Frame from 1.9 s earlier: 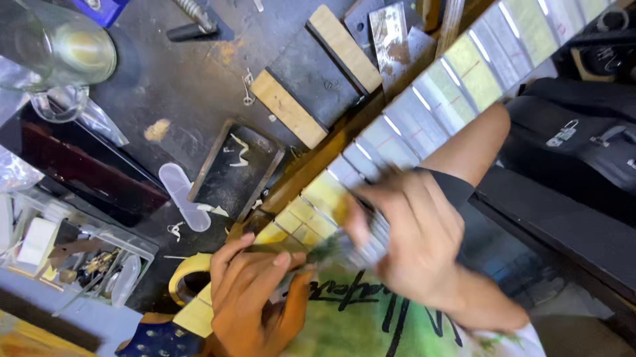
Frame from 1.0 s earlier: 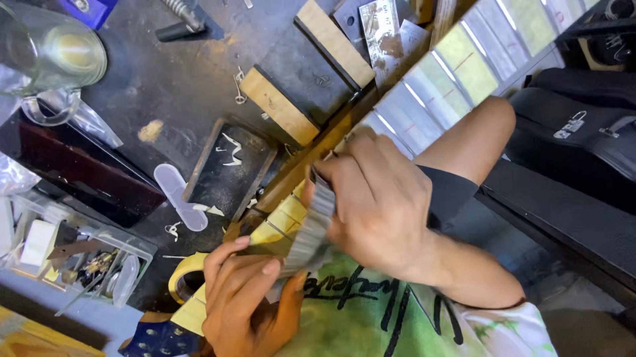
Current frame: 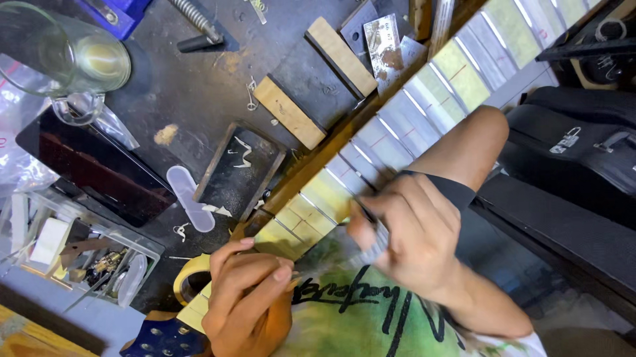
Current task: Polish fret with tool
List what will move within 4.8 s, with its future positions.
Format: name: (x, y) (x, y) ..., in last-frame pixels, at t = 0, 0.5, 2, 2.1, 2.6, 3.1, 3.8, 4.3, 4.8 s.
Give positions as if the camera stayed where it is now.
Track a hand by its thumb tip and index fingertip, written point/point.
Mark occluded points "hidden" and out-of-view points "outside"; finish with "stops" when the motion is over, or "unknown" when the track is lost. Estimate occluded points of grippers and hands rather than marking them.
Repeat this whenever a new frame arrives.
gray sandpaper strip: (370, 253) (321, 224) (344, 243) (340, 232) (378, 270) (338, 232) (323, 214) (354, 242) (338, 224)
left hand: (285, 277)/(286, 267) (286, 280)/(271, 275) (306, 287)/(304, 280) (300, 286)/(300, 281) (305, 287)/(306, 278) (291, 280)/(290, 271) (281, 279)/(285, 271) (288, 275)/(287, 270) (280, 283)/(285, 275)
right hand: (351, 206)/(368, 208) (321, 169)/(339, 182) (326, 200)/(343, 183) (319, 183)/(339, 175) (374, 201)/(377, 210) (320, 197)/(340, 188) (318, 160)/(336, 171) (354, 185)/(361, 197) (316, 183)/(342, 181)

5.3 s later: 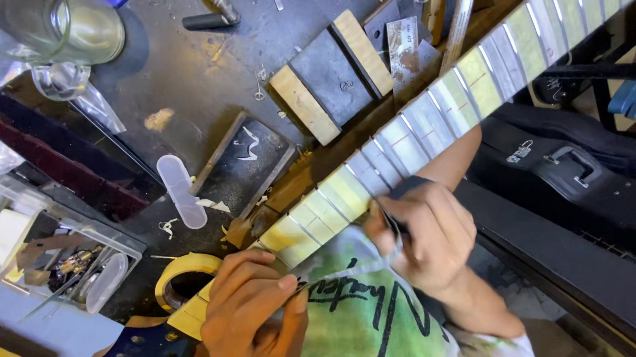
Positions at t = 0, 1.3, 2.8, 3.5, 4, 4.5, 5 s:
gray sandpaper strip: (383, 263) (411, 265) (393, 273) (378, 257) (379, 257) (374, 244) (390, 257)
left hand: (300, 285)/(294, 276) (321, 288)/(320, 280) (313, 295)/(315, 290) (310, 297)/(309, 290) (307, 295)/(308, 285) (303, 293)/(303, 285) (310, 289)/(310, 283)
right hand: (372, 215)/(384, 212) (403, 225)/(404, 212) (402, 208)/(387, 213) (353, 204)/(371, 198) (359, 223)/(375, 202) (357, 204)/(365, 193) (378, 224)/(383, 208)

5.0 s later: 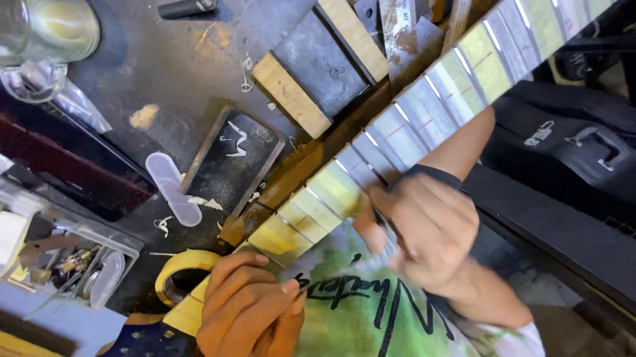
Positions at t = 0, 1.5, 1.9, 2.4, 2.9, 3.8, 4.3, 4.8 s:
gray sandpaper strip: (381, 258) (338, 243) (314, 224) (366, 255) (407, 243) (440, 301) (438, 315) (397, 261)
left hand: (298, 291)/(298, 285) (279, 301)/(279, 296) (268, 300)/(264, 289) (255, 307)/(235, 292) (276, 310)/(260, 288) (389, 257)/(372, 252) (401, 301)/(403, 271) (397, 293)/(394, 250)
right hand: (366, 225)/(375, 204) (327, 194)/(345, 185) (336, 161)/(349, 195) (353, 208)/(370, 203) (397, 232)/(402, 226) (414, 269)/(416, 259) (401, 281)/(416, 271) (409, 261)/(397, 260)

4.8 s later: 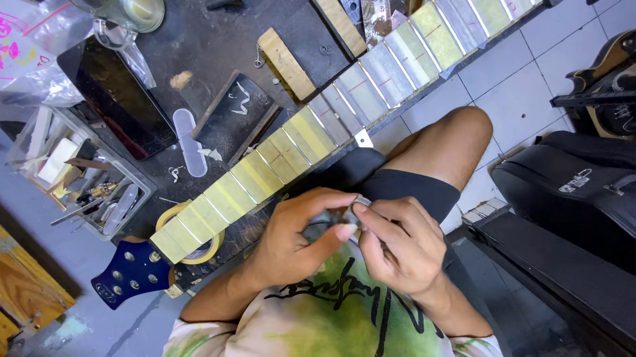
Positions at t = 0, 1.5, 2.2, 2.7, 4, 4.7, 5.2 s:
gray sandpaper strip: (356, 208) (372, 193) (380, 203) (358, 203) (404, 243) (383, 293) (340, 289)
left hand: (346, 228)/(356, 200) (346, 195)/(360, 178) (355, 200)/(367, 190) (349, 195)/(360, 188) (342, 213)/(343, 211) (315, 238)/(322, 237) (281, 249)/(288, 237)
right hand: (370, 215)/(357, 210) (389, 207)/(376, 187) (369, 198)/(374, 188) (363, 207)/(353, 218) (420, 205)/(392, 196) (331, 258)/(337, 232) (304, 271)/(312, 258)

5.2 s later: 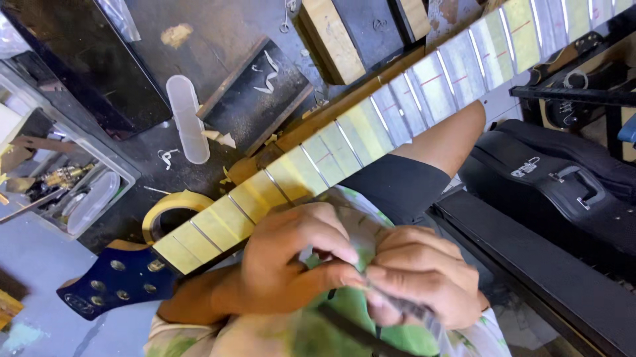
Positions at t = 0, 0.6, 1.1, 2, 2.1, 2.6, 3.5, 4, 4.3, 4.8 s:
gray sandpaper strip: (422, 317) (371, 220) (331, 165) (359, 183) (382, 223) (350, 182) (332, 164) (348, 177) (350, 175) (330, 158)
left hand: (357, 275)/(354, 257) (288, 185)/(304, 172) (272, 190)/(298, 169) (276, 192)/(300, 171) (278, 192)/(303, 170) (281, 191)/(304, 174) (277, 188)/(300, 173) (276, 187)/(302, 173) (276, 192)/(304, 175) (288, 190)/(301, 175)
right hand: (360, 287)/(372, 275) (349, 180)/(364, 178) (315, 127)/(331, 133) (337, 133)/(345, 146) (362, 164)/(372, 181) (325, 140)/(345, 143) (319, 126)/(351, 149) (333, 130)/(341, 132) (328, 144)/(346, 139) (328, 134)/(350, 144)

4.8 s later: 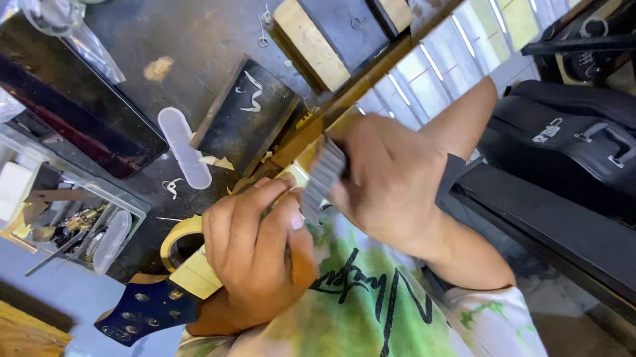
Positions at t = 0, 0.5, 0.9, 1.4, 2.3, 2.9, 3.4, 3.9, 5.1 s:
gray sandpaper strip: (324, 177) (411, 239) (374, 226) (398, 226) (354, 196) (335, 177) (358, 211) (354, 206) (419, 223)
left hand: (286, 216)/(299, 196) (296, 214)/(302, 194) (299, 213)/(303, 196) (295, 213)/(300, 198) (301, 209)/(300, 191) (295, 207)/(293, 171) stops
right hand: (318, 154)/(344, 157) (379, 195)/(383, 194) (350, 198)/(370, 182) (359, 176)/(369, 184) (334, 155)/(336, 152) (322, 160)/(333, 148) (342, 177)/(349, 168) (341, 184)/(354, 178) (390, 180)/(396, 185)

